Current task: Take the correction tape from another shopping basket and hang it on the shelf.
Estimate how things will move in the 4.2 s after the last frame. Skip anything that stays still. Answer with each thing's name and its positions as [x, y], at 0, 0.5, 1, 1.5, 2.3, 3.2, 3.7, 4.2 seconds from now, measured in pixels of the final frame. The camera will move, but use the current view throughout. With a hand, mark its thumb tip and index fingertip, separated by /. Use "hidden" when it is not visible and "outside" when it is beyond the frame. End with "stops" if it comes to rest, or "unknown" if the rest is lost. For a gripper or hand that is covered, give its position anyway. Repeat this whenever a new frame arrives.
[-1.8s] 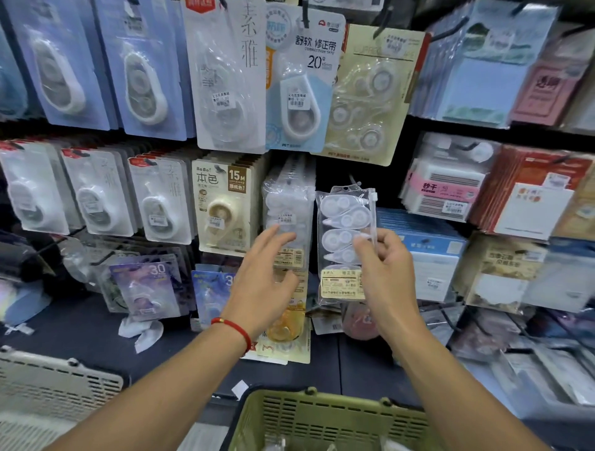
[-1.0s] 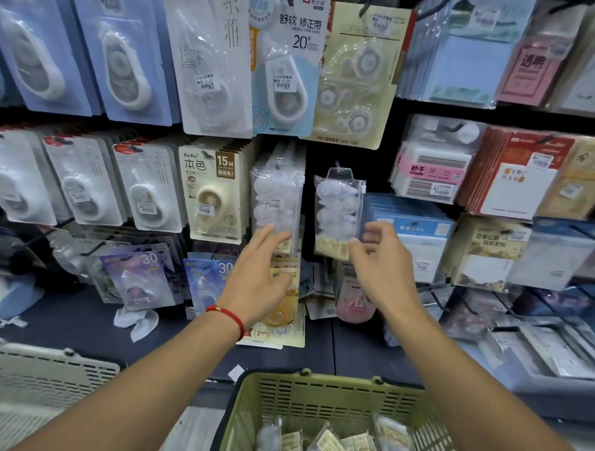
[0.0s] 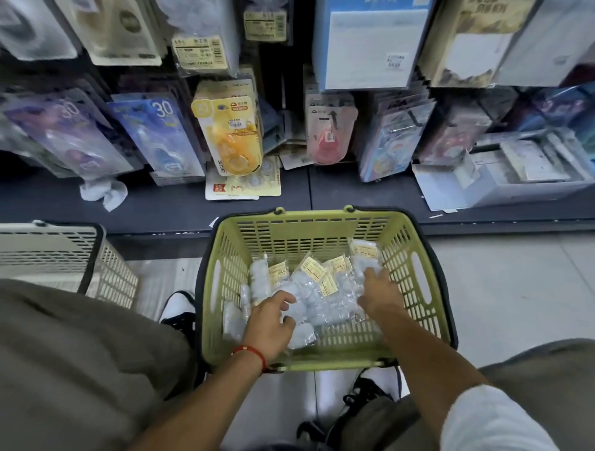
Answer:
clear correction tape pack with yellow label: hidden hidden hidden hidden [361, 261] [354, 245] [284, 208] [254, 49]
clear correction tape pack with yellow label: [365, 260] [346, 237] [323, 240] [338, 271] [306, 286] [282, 285] [243, 216] [215, 73]
clear correction tape pack with yellow label: hidden [339, 281] [301, 283] [290, 296] [279, 288] [256, 264] [225, 203] [186, 69]
left hand: [285, 318]/[294, 302] [330, 284]/[314, 267] [299, 289]/[299, 264] [298, 293]/[286, 278] [268, 256]/[277, 267] [275, 266]/[262, 256] [253, 201]/[236, 191] [189, 14]/[196, 21]
right hand: [362, 296]/[368, 274] [346, 269]/[337, 243] [314, 261]/[319, 237] [336, 250]/[327, 244] [302, 261]/[305, 279] [368, 234]/[377, 222] [289, 232]/[302, 208] [248, 76]/[272, 61]

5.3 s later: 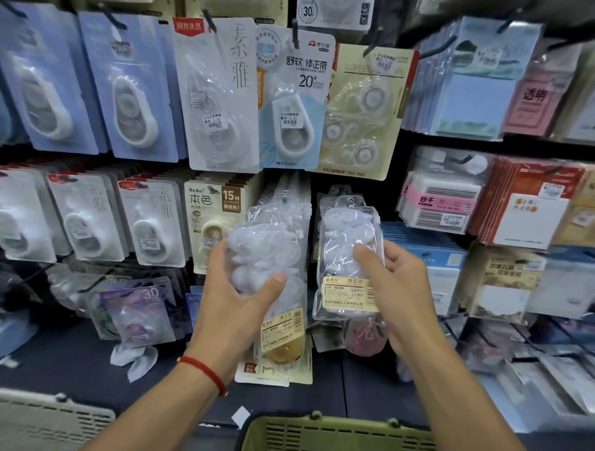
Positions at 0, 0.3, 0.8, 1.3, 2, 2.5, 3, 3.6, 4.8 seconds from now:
clear correction tape pack with yellow label: [349, 260] [342, 257] [342, 227] hidden hidden hidden hidden hidden hidden
clear correction tape pack with yellow label: [271, 284] [269, 280] [309, 289] [352, 262] [340, 214] hidden hidden hidden hidden
clear correction tape pack with yellow label: [249, 265] [246, 263] [275, 275] [275, 277] [307, 285] [350, 267] [353, 263] [341, 218] hidden
clear correction tape pack with yellow label: hidden hidden hidden hidden [268, 271] [277, 283] [275, 282] [313, 280] [336, 229]
left hand: [284, 274]/[249, 232] [281, 273]/[250, 235] [300, 275]/[278, 246] [282, 265]/[251, 234] [311, 276]/[280, 248] [284, 281]/[272, 247] [281, 279]/[264, 243] [310, 292]/[289, 246] [287, 299]/[298, 254]
right hand: [357, 244]/[349, 243] [354, 253]/[358, 254] [326, 288]/[328, 289] [371, 257]/[369, 264] [317, 294]/[318, 299] [362, 260]/[358, 267] [364, 258]/[357, 263] [328, 285]/[323, 292] [329, 286]/[328, 248]

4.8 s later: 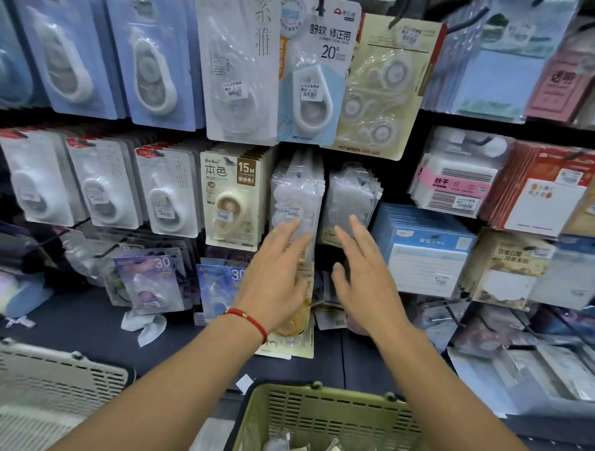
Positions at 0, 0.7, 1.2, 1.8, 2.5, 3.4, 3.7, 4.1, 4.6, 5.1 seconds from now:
clear correction tape pack with yellow label: [348, 206] [343, 209] [356, 259] stops
left hand: [297, 272]/[310, 229] [275, 304]/[295, 262] outside outside outside/[250, 435] [259, 439]/[234, 421] outside/[212, 434] outside/[219, 420] outside/[259, 445] outside/[212, 443]
right hand: [338, 262]/[339, 225] [344, 267]/[336, 234] outside outside outside/[312, 427] outside/[264, 445] outside outside outside/[291, 447] outside

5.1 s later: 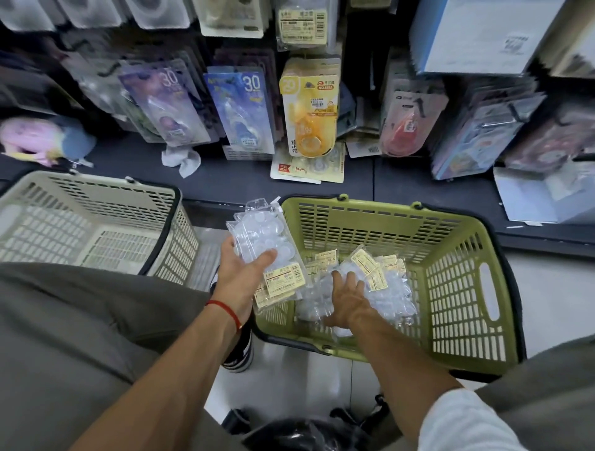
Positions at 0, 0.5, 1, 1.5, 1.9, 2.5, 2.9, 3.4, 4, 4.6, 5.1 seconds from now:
clear correction tape pack with yellow label: [342, 302] [356, 254] [347, 111] outside outside outside hidden hidden hidden hidden hidden
clear correction tape pack with yellow label: [272, 249] [300, 260] [305, 115] outside outside outside outside outside outside outside hidden
clear correction tape pack with yellow label: [253, 256] hidden hidden hidden hidden hidden outside outside outside outside outside
left hand: [274, 252]/[251, 233] [302, 256]/[286, 234] [328, 80]/[299, 63] outside outside outside outside outside outside outside outside
right hand: [321, 318]/[337, 271] [361, 240]/[351, 241] [358, 69]/[349, 95] outside outside outside outside outside outside outside outside

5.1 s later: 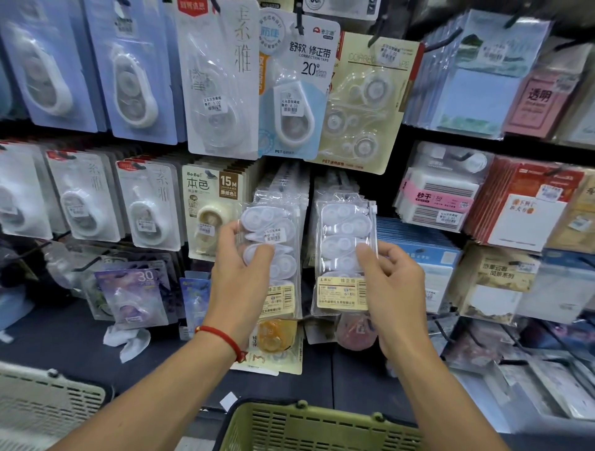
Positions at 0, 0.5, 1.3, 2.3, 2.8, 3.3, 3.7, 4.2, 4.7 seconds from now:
clear correction tape pack with yellow label: [344, 253] [341, 208] hidden hidden hidden hidden hidden hidden hidden
clear correction tape pack with yellow label: [270, 258] [309, 267] [335, 245] [334, 203] [325, 239] stops
left hand: [271, 245]/[263, 219] [306, 263]/[295, 228] [310, 280]/[310, 244] [263, 289]/[286, 234] outside/[251, 436] outside outside outside outside
right hand: [361, 242]/[358, 248] [324, 262]/[323, 267] [364, 255]/[372, 238] [321, 256]/[318, 220] outside outside outside outside outside

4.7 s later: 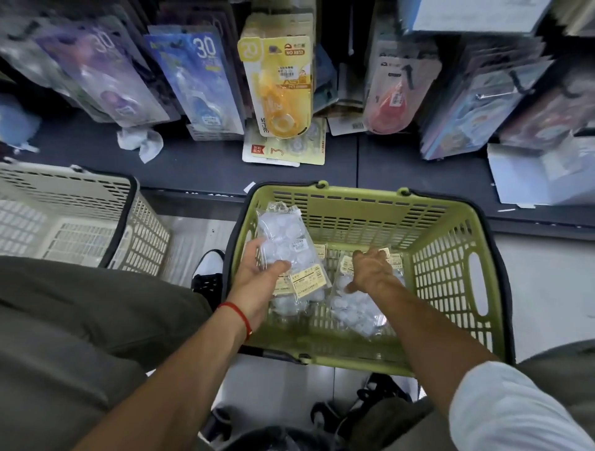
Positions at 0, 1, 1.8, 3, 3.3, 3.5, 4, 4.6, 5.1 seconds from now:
clear correction tape pack with yellow label: [361, 293] [325, 82] outside outside outside outside hidden hidden hidden
clear correction tape pack with yellow label: [294, 251] [281, 109] outside outside outside outside outside outside hidden
clear correction tape pack with yellow label: [276, 246] [238, 102] outside hidden outside outside outside outside outside
left hand: [288, 263]/[273, 235] [316, 129]/[266, 94] outside outside outside outside outside outside outside
right hand: [346, 289]/[359, 260] [346, 99]/[363, 118] outside outside outside outside outside outside outside

